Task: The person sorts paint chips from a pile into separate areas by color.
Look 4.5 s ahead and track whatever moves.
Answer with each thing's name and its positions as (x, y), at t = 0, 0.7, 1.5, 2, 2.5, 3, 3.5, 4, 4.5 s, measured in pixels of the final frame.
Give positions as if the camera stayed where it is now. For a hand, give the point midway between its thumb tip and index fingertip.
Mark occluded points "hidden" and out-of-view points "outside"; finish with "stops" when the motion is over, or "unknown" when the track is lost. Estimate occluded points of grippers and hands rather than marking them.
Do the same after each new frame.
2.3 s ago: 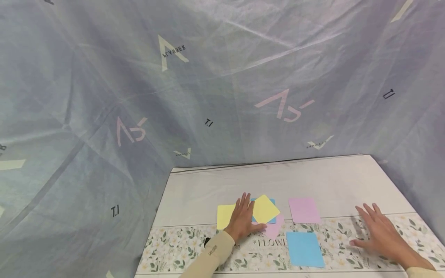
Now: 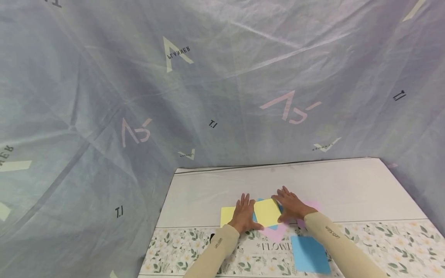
yellow square paint chip: (268, 212) (268, 212) (268, 212) (269, 212) (269, 213) (268, 212) (260, 211) (250, 212) (241, 214)
right hand: (277, 209) (275, 210) (276, 210) (277, 211) (278, 212) (278, 211) (270, 210) (261, 211) (251, 214)

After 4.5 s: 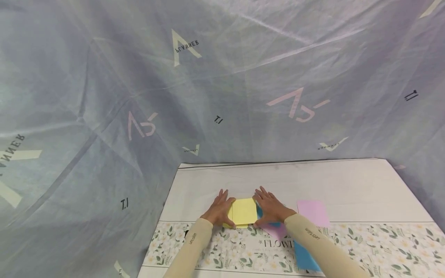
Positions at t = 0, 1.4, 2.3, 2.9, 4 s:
yellow square paint chip: (244, 211) (235, 214) stops
left hand: (236, 214) (227, 217) (218, 215) (211, 207) (259, 206)
right hand: (255, 211) (245, 215) (258, 209) (282, 205) (283, 213)

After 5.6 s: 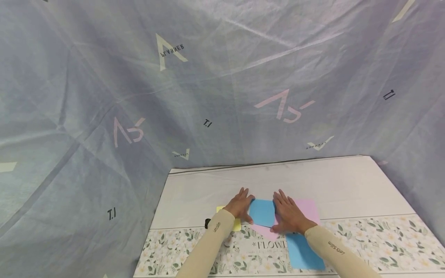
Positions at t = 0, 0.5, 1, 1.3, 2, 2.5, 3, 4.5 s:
blue square paint chip: (261, 213) (262, 214) (263, 213) (264, 214) (276, 223) (285, 232) (294, 241) (305, 250)
left hand: (255, 211) (255, 213) (254, 213) (255, 215) (266, 224) (274, 232) (283, 242) (293, 251)
right hand: (272, 214) (272, 213) (274, 213) (275, 215) (287, 222) (297, 231) (306, 241) (318, 248)

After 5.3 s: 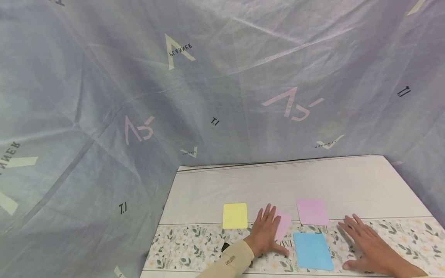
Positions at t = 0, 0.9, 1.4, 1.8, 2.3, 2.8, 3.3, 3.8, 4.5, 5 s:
pink square paint chip: (280, 223) (280, 223) (280, 223) (272, 222) (272, 221) (271, 221) (268, 219) (269, 217) (271, 217) (277, 216)
left hand: (286, 235) (263, 213) (262, 213) (264, 215) (267, 216) (267, 216) (265, 216) (264, 219) (265, 219) (270, 217)
right hand: (341, 242) (309, 216) (287, 224) (286, 228) (286, 229) (286, 228) (283, 223) (283, 218) (285, 218) (292, 217)

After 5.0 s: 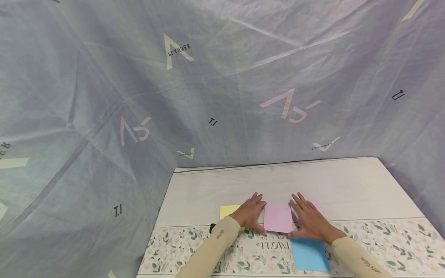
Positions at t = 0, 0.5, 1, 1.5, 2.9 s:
pink square paint chip: (278, 218) (287, 215) (294, 212) (298, 212) (309, 213)
left hand: (267, 218) (276, 215) (283, 214) (288, 213) (298, 214)
right hand: (289, 219) (299, 217) (306, 214) (312, 214) (321, 215)

